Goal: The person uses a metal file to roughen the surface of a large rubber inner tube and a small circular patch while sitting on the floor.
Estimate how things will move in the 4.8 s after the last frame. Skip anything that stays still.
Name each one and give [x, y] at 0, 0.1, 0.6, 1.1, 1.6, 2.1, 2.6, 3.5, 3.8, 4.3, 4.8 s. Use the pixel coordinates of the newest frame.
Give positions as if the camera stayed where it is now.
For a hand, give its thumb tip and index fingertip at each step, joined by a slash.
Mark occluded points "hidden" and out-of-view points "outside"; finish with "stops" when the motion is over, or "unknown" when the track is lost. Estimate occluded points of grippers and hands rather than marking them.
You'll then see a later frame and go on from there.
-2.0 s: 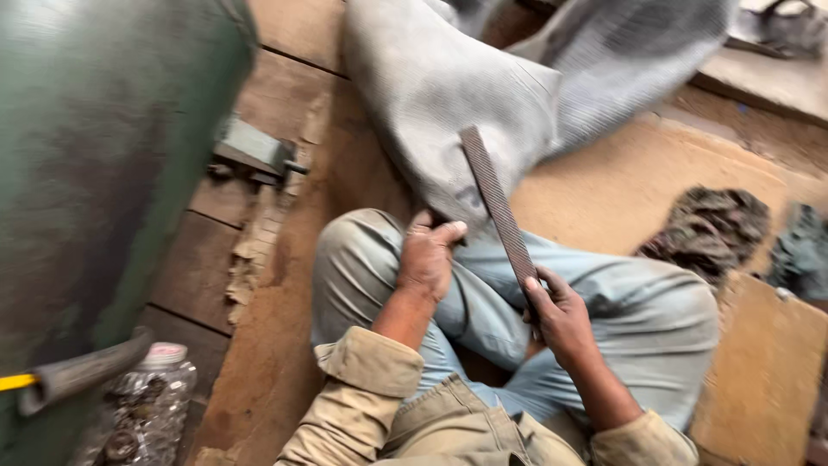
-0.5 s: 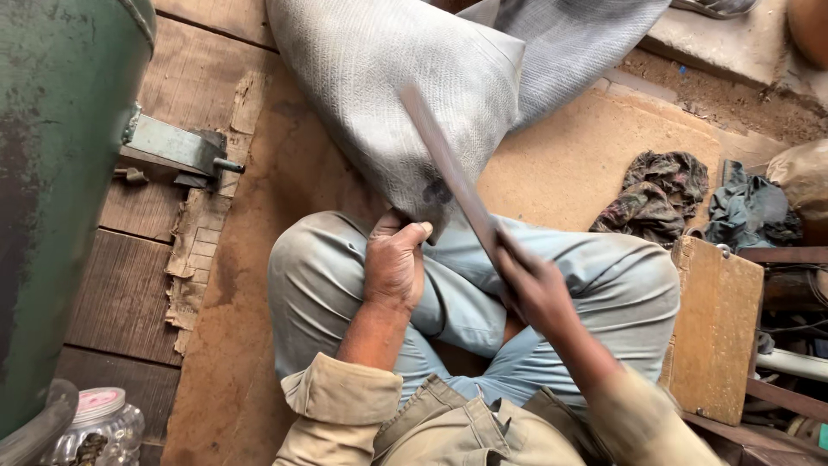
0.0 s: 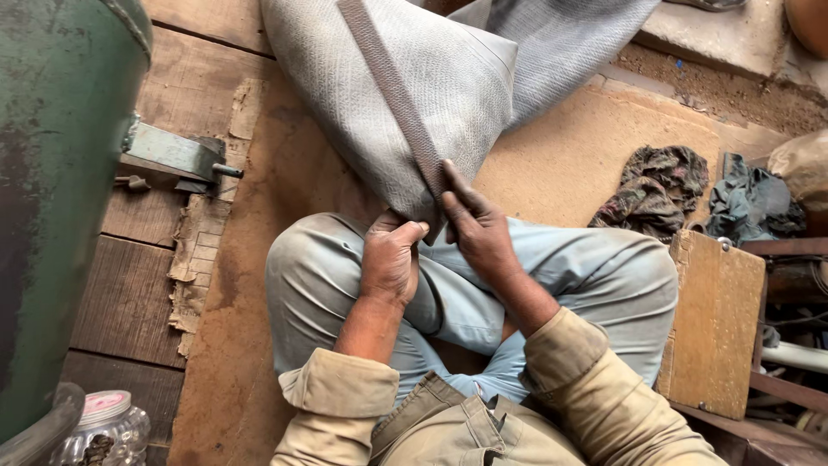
flat metal file: [399, 104] [430, 142] [401, 128] [452, 238] [480, 256] [421, 136] [388, 128] [455, 185] [441, 213] [478, 261] [447, 155]
left hand: [422, 225]/[423, 202] [422, 226]/[422, 201] [420, 225]/[421, 200] [423, 226]/[424, 204] [428, 230]/[426, 210] [423, 229]/[420, 207] [423, 227]/[423, 208] [431, 236]/[427, 212] [432, 234]/[434, 213] stops
right hand: [451, 210]/[452, 181] [478, 234]/[477, 209] [449, 217]/[448, 187] [493, 301]/[488, 270] [522, 308]/[517, 277] [474, 232]/[470, 203] [447, 227]/[447, 195] [499, 262]/[494, 237] [484, 287]/[481, 257] [520, 319]/[515, 284] [490, 244]/[485, 219]

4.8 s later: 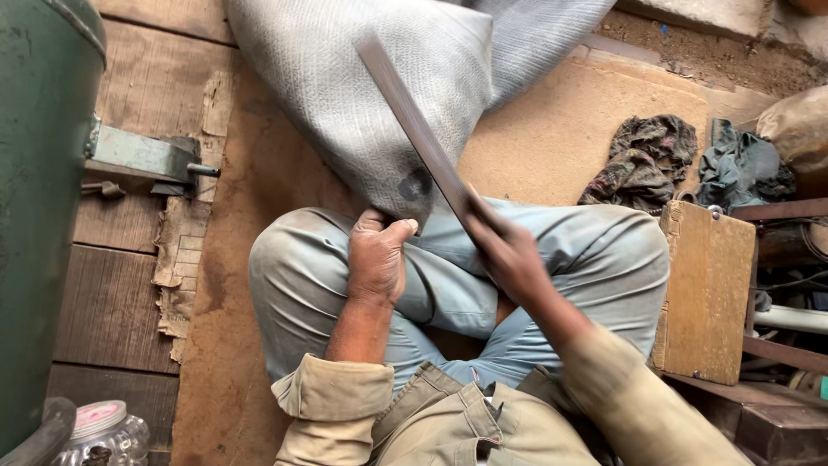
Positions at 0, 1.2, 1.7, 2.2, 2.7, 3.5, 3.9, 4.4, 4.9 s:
flat metal file: [424, 140] [391, 100] [395, 153] [456, 246] [460, 228] [447, 240] [429, 145] [401, 107] [405, 163]
right hand: [472, 228]/[466, 203] [443, 203]/[441, 175] [443, 238]/[440, 207] [489, 303]/[483, 271] [498, 282]/[494, 252] [483, 297]/[480, 264] [476, 228]/[474, 199] [441, 198]/[441, 170] [448, 247]/[449, 218]

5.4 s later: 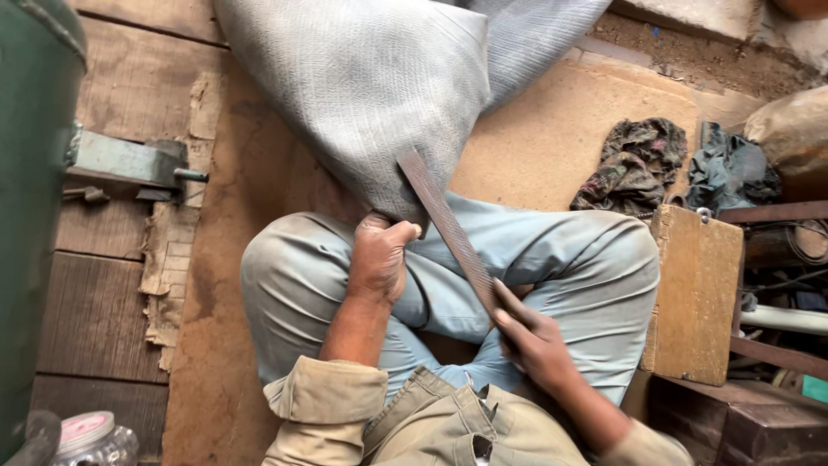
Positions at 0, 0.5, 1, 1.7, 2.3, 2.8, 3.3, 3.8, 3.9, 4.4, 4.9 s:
flat metal file: [458, 245] [452, 141] [464, 212] [456, 201] [447, 174] [448, 164] [451, 169] [449, 169] [452, 170] [469, 219] [403, 105]
large grey rubber inner tube: [400, 44] [409, 49] [431, 79] [415, 67] [415, 42] [408, 37] [411, 28] [422, 36] [424, 37] [411, 42] [406, 48]
left hand: [416, 227]/[419, 203] [415, 224]/[418, 202] [415, 222]/[414, 206] [410, 205]/[417, 196] [393, 170]/[408, 169] [398, 163]/[420, 167] [395, 164]/[416, 165] [392, 171]/[410, 165] [398, 174]/[416, 170] [425, 207]/[416, 176] [422, 201]/[421, 174]
right hand: [489, 300]/[484, 268] [473, 223]/[472, 190] [483, 264]/[473, 255] [475, 242]/[469, 260] [466, 225]/[467, 251] [467, 216]/[467, 241] [470, 218]/[467, 241] [469, 221]/[466, 246] [472, 220]/[464, 242] [506, 274]/[504, 242] [446, 183]/[447, 155]

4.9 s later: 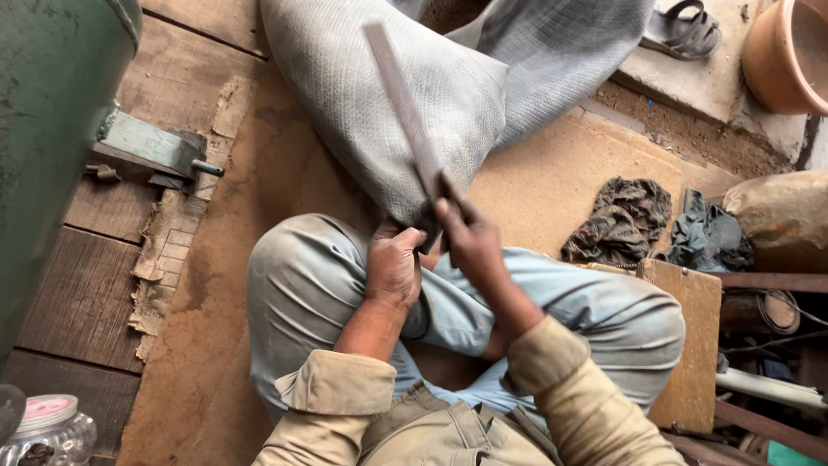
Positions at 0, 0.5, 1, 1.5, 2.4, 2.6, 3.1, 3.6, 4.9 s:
flat metal file: [415, 133] [435, 222] [474, 279] [458, 207] [458, 265] [422, 145] [444, 257] [465, 257] [475, 236]
right hand: [448, 216]/[452, 189] [460, 283]/[461, 253] [499, 334]/[499, 302] [482, 264]/[484, 235] [481, 321]/[482, 291] [446, 222]/[449, 195] [468, 319]/[468, 286] [490, 311]/[489, 281] [496, 296]/[498, 270]

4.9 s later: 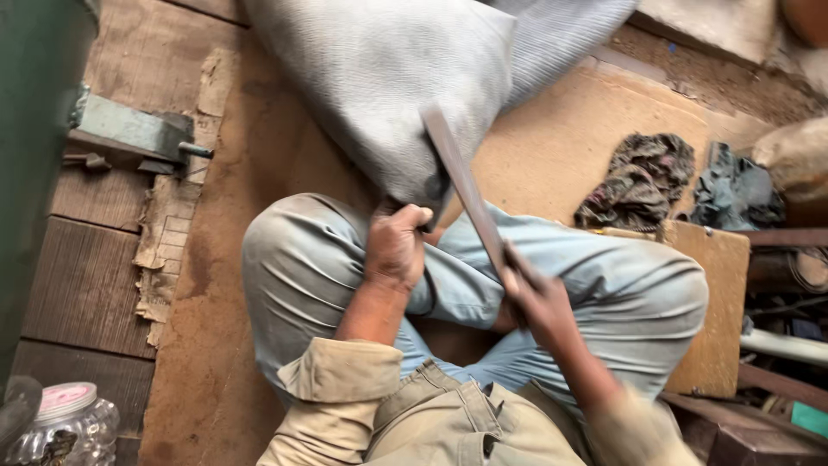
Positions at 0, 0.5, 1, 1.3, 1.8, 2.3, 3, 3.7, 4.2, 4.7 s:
flat metal file: [474, 207] [433, 96] [424, 149] [468, 194] [422, 102] [458, 157] [449, 146] [457, 152] [468, 151] [567, 148]
large grey rubber inner tube: [424, 44] [416, 50] [423, 56] [418, 50] [418, 47] [429, 51] [435, 35] [450, 42] [457, 51] [439, 44]
left hand: [422, 214]/[423, 189] [422, 217]/[425, 190] [424, 220]/[429, 195] [425, 221]/[427, 195] [421, 222]/[428, 202] [411, 190]/[420, 183] [404, 162]/[414, 160] [417, 170]/[425, 158] [420, 172]/[427, 158] [410, 172]/[421, 159]
right hand: [499, 266]/[500, 240] [463, 193]/[465, 167] [453, 227]/[454, 199] [492, 249]/[490, 222] [453, 176]/[453, 147] [494, 213]/[484, 208] [477, 197]/[478, 208] [480, 197]/[476, 200] [490, 201]/[484, 198] [564, 176]/[550, 197]

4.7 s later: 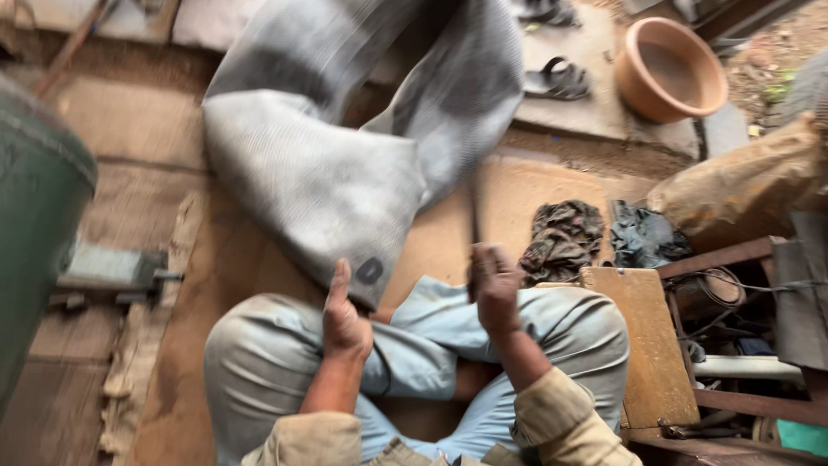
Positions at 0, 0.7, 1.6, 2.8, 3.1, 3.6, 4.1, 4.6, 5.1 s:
flat metal file: [475, 225] [435, 220] [396, 239] [404, 244] [406, 243] [407, 241] [410, 243] [443, 318] [393, 221]
left hand: [339, 264]/[354, 251] [327, 265]/[339, 247] [347, 258]/[361, 254] [348, 257]/[361, 253] [347, 254]/[361, 252] [349, 253]/[361, 251] [353, 250]/[366, 253] [382, 293]/[383, 285] [386, 293]/[381, 291]
right hand: [477, 249]/[471, 268] [428, 289]/[436, 302] [409, 304]/[429, 302] [411, 303]/[426, 299] [415, 299]/[428, 302] [421, 285]/[424, 291] [424, 284]/[424, 274] [468, 364]/[464, 331] [414, 278]/[415, 252]

